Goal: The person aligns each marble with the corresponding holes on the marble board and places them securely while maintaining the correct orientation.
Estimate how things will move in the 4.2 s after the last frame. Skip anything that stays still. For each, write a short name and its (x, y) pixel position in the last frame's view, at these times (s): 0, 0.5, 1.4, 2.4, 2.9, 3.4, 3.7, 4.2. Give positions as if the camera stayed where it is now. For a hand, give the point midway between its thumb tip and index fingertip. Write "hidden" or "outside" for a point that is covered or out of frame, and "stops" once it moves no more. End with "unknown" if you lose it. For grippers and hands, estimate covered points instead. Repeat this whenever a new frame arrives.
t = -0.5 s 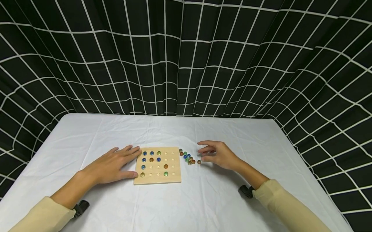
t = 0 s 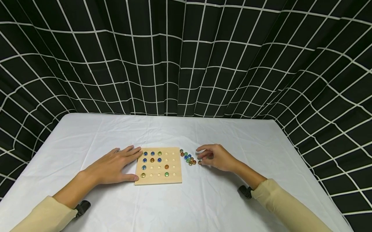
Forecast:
orange glass marble: (200, 162) (199, 161) (190, 161) (174, 172) stops
right hand: (202, 158) (201, 160) (192, 160) (176, 172) (183, 163) (196, 159) stops

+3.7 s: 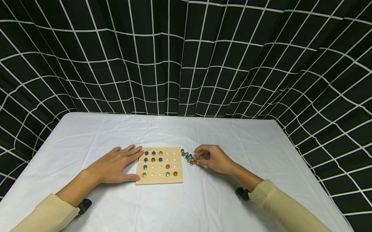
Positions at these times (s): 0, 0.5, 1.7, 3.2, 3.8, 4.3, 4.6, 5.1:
amber glass marble: (195, 162) (195, 162) (184, 161) (175, 166) stops
right hand: (199, 159) (197, 161) (187, 160) (188, 157) (196, 156) stops

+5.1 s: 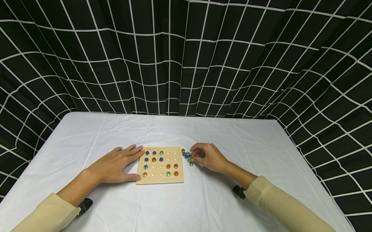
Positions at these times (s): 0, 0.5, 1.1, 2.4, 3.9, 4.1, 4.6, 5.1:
golden amber glass marble: (192, 157) (185, 157) (177, 159) stops
blue glass marble: (190, 156) (190, 156) (190, 156) (190, 156) (189, 154) (188, 152) (181, 152) (175, 152)
right hand: (195, 156) (188, 157) (180, 158) (194, 153) (193, 154) (191, 153) (184, 151) (178, 151)

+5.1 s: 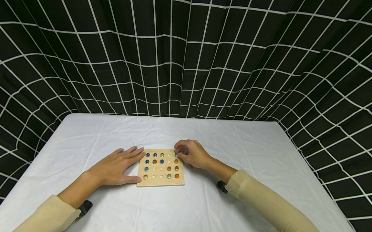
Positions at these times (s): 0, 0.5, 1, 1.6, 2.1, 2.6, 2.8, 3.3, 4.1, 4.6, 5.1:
olive yellow glass marble: (192, 166) (192, 166) (192, 166) (192, 166) (192, 166) (192, 167) (192, 167) (186, 161) (172, 159) (170, 161) (169, 161)
right hand: (179, 153) (179, 152) (186, 152) (193, 163) (194, 164) (194, 166) (194, 166) (189, 161) (175, 158) (171, 160) (175, 152)

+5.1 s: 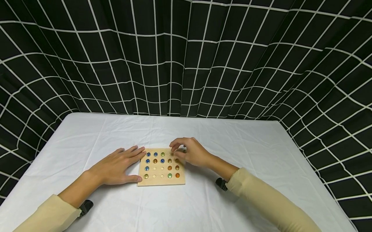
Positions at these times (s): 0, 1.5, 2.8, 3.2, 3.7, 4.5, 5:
green glass marble: hidden (190, 155) (175, 150) (170, 152) stops
right hand: (176, 152) (194, 155) (179, 150) (173, 152) (172, 152) (187, 148) (191, 151)

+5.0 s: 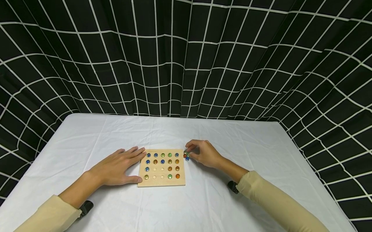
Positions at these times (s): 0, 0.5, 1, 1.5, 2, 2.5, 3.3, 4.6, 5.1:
green glass marble: (188, 155) (188, 154) (188, 154) (183, 155) (172, 163) (164, 171) (162, 176) stops
right hand: (191, 152) (191, 153) (191, 152) (186, 154) (175, 163) (166, 170) (166, 168) (190, 153) (189, 157)

